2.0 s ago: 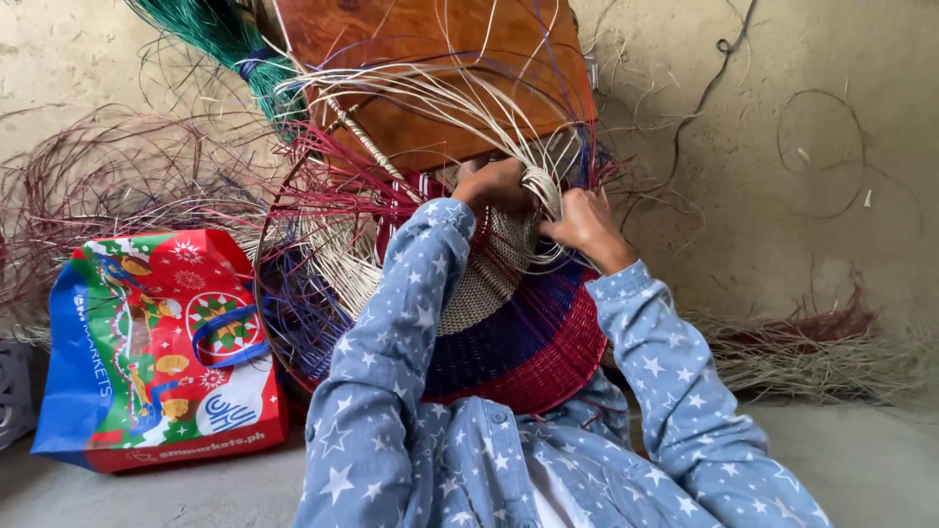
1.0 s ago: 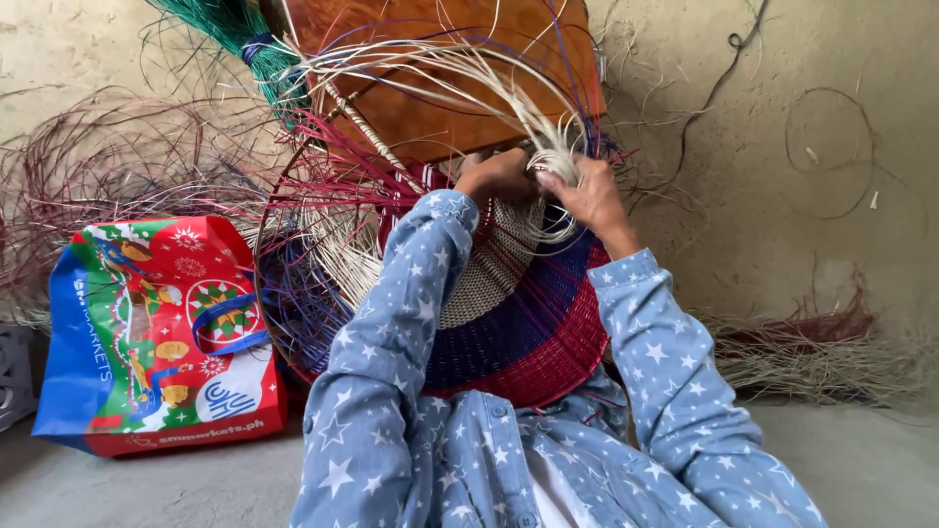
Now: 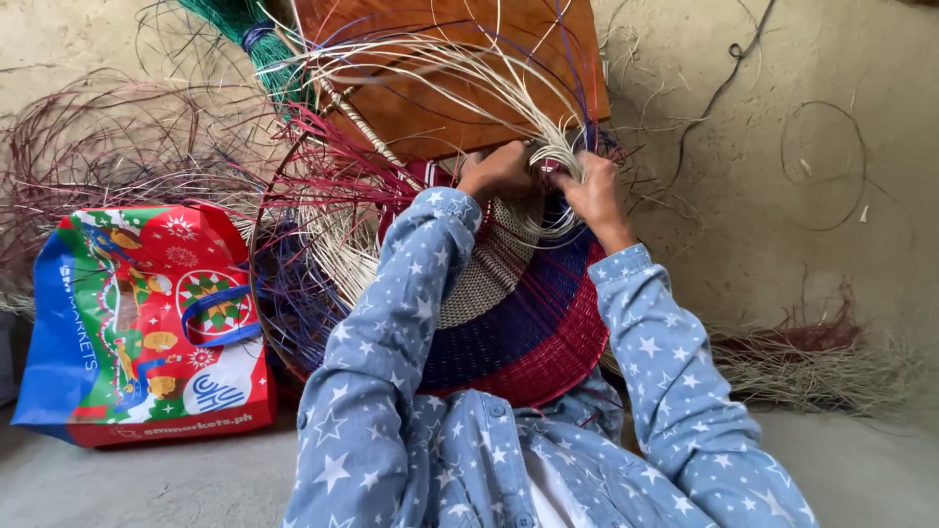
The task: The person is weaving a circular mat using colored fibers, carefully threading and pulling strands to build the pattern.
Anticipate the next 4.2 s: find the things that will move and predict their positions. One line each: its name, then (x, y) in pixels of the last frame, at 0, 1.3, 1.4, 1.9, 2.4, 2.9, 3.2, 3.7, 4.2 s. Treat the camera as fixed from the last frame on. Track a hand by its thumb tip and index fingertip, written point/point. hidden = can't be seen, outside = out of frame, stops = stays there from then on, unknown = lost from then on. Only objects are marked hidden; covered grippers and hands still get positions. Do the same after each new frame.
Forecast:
round woven mat with cream, blue and red bands: (467, 287) (464, 281) (462, 282) (477, 277) (491, 274) (505, 275) (443, 273) stops
bunch of cream fibers: (540, 129) (541, 122) (551, 126) (612, 132) (587, 127) (607, 99) (626, 81) (698, 99) (692, 71)
left hand: (547, 195)/(529, 179) (548, 194)/(531, 183) (546, 194)/(528, 181) (549, 182)/(533, 182) (570, 167)/(568, 155) (608, 150)/(620, 120) (663, 171)/(696, 123) (695, 103)/(750, 9) outside
right hand: (548, 173)/(563, 172) (543, 195)/(552, 183) (542, 210)/(544, 188) (651, 237)/(605, 135) (550, 219)/(597, 171) (588, 204)/(595, 201) (605, 225)/(610, 213) (677, 227)/(688, 217) (667, 281)/(667, 269)

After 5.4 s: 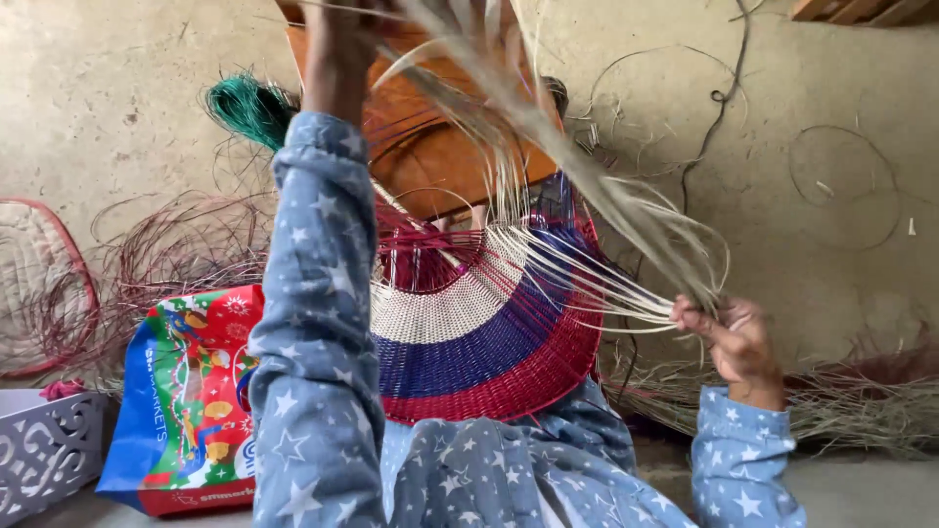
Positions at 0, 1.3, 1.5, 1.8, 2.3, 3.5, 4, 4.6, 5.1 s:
bunch of cream fibers: (580, 173) (553, 242) (689, 226) (714, 238) (733, 226) (398, 291) (343, 407) (527, 183) (518, 165)
right hand: (689, 321)/(685, 306) (855, 342)/(847, 334) (811, 330)/(784, 321) (795, 328)/(761, 323) (876, 354)/(784, 310) (510, 282)/(465, 267) (481, 337)/(460, 311) (508, 226)/(513, 215) (502, 148)/(515, 155)

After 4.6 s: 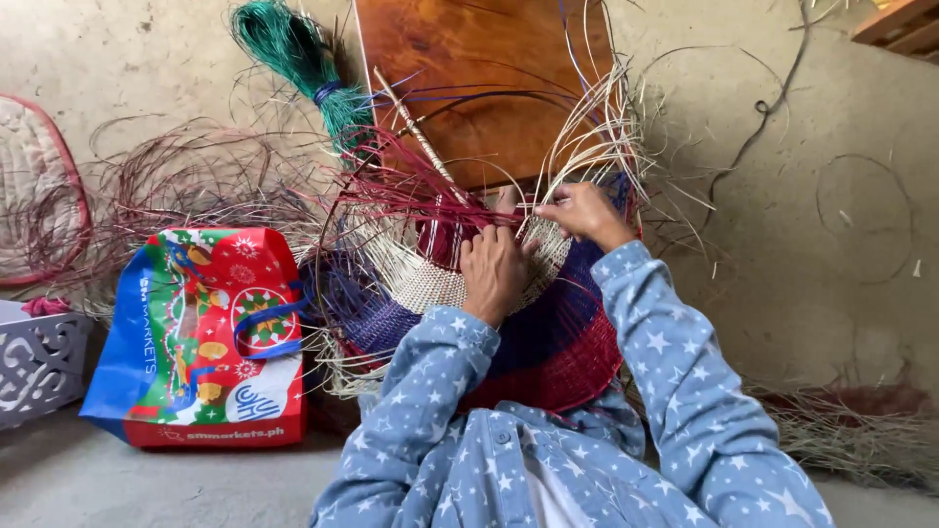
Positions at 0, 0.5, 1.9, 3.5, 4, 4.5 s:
round woven mat with cream, blue and red bands: (467, 293) (471, 286) (506, 300) (494, 310) (488, 289) (493, 304)
bunch of cream fibers: (572, 169) (566, 147) (575, 139) (502, 170) (529, 102) (478, 137)
left hand: (535, 245)/(506, 245) (517, 258)/(503, 265) (566, 171)/(544, 166) (563, 235)/(559, 234) (570, 216)/(560, 212) (559, 223)/(555, 222)
right hand: (544, 211)/(549, 200) (553, 126)/(564, 136) (567, 288)/(607, 242) (582, 199)/(582, 188) outside (526, 60)/(537, 33)

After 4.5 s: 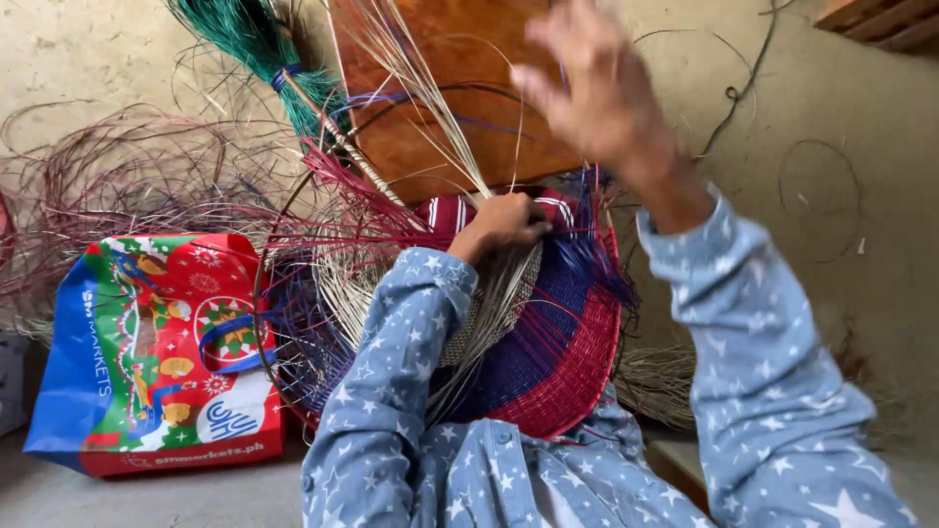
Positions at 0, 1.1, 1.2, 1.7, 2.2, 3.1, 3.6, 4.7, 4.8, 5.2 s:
bunch of cream fibers: (455, 139) (452, 162) (452, 162) (461, 167) (459, 166) (454, 163) (457, 161) (461, 164) stops
bunch of dark blue fibers: (590, 249) (578, 231) (577, 235) (584, 236) (591, 224) (583, 221) (589, 206) (582, 220) (586, 222) (588, 207)
right hand: (516, 76)/(528, 44) (557, 255)/(564, 247) (566, 248)/(571, 251) (573, 171)/(561, 169) (576, 203)/(575, 211) (565, 239)/(571, 244) (563, 222)/(572, 220) (575, 255)/(578, 261) (566, 259)/(574, 256) (576, 245)/(574, 256)

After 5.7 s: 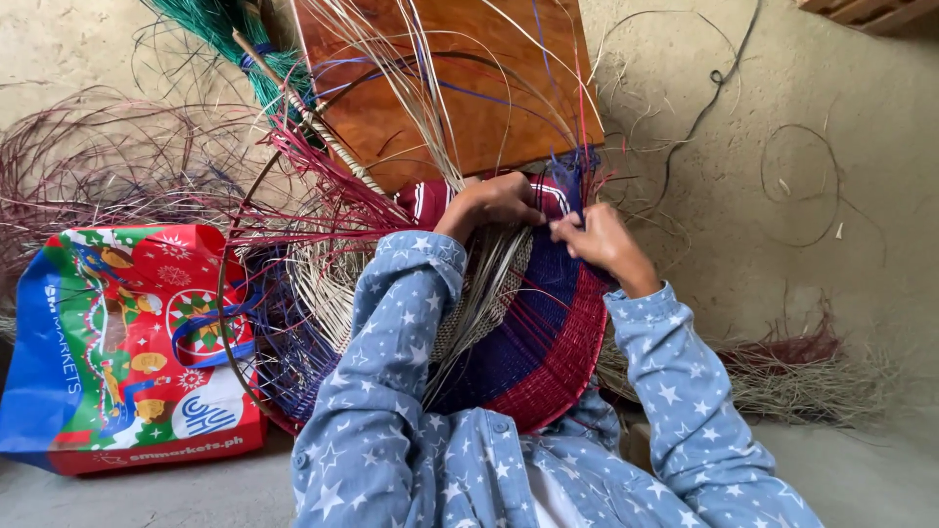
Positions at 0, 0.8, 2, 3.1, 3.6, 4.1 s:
bunch of dark blue fibers: (569, 191) (577, 165) (596, 154) (592, 152) (569, 190) (593, 169)
right hand: (556, 229)/(560, 246) (577, 171)/(579, 187) (578, 166)/(582, 165) (581, 161)/(586, 175) (551, 236)/(565, 248) (570, 165)/(580, 181)

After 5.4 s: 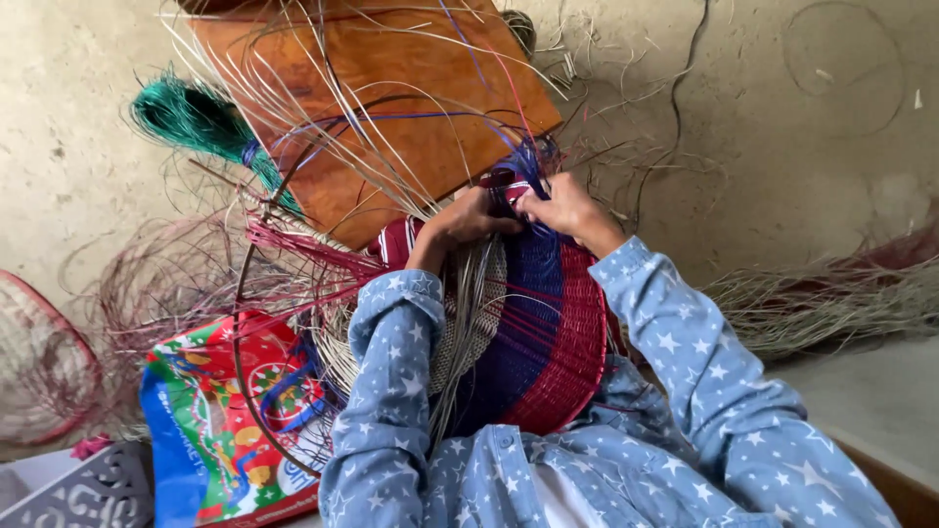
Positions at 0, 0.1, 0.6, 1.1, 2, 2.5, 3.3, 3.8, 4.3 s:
left hand: (516, 230)/(506, 227) (530, 243)/(531, 204) (520, 223)/(514, 226) (534, 229)/(534, 221) (527, 218)/(521, 197) (525, 217)/(517, 206) (532, 234)/(519, 225) (531, 224)/(522, 214) (526, 217)/(515, 220)
right hand: (523, 203)/(530, 221) (513, 196)/(520, 210) (516, 222)/(523, 216) (529, 212)/(539, 232) (520, 233)/(538, 231) (517, 165)/(539, 168) (531, 201)/(530, 220) (521, 200)/(533, 206) (527, 212)/(534, 208)

